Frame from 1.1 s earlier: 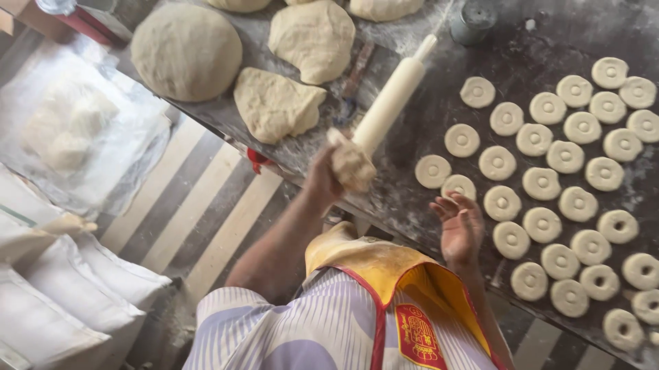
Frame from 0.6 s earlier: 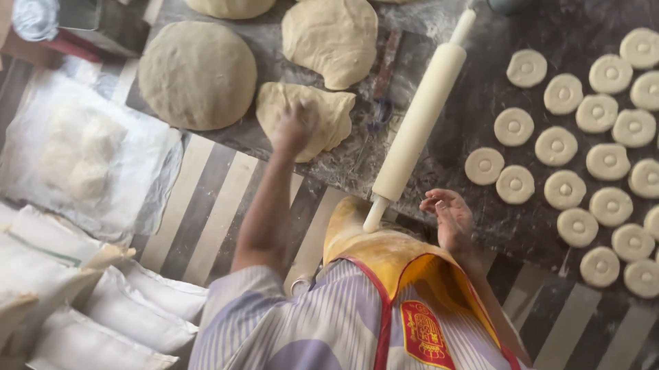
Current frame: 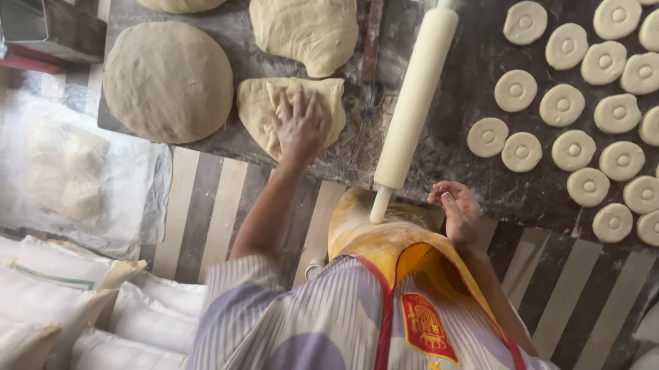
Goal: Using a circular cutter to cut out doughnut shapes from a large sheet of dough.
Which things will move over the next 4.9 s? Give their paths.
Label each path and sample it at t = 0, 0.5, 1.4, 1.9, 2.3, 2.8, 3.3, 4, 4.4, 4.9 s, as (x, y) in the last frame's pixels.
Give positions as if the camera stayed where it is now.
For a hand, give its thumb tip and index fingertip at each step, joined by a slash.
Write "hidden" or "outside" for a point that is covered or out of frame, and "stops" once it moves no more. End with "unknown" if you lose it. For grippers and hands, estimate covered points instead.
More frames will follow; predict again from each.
small dough lump: (299, 108) (308, 121) (362, 123) (362, 123) (362, 123) (362, 123) (362, 123) (362, 123) hidden hidden
round cut doughnut: (644, 194) (644, 194) (644, 194) (644, 194) (644, 194) (644, 194) (636, 221) (649, 209) stops
left hand: (322, 117)/(309, 96) (334, 129)/(320, 104) (509, 148)/(501, 144) (518, 154)/(509, 151) (515, 190)/(511, 185) (539, 228)/(533, 221) (598, 251)/(590, 242) (632, 239)/(620, 233) (613, 231)/(610, 225) outside
right hand: (446, 198)/(441, 191) (473, 206)/(467, 200) (580, 164)/(580, 161) (598, 192)/(594, 187) (613, 178)/(614, 176) (622, 223)/(623, 224) (634, 220)/(636, 219) (655, 242)/(658, 241) outside outside

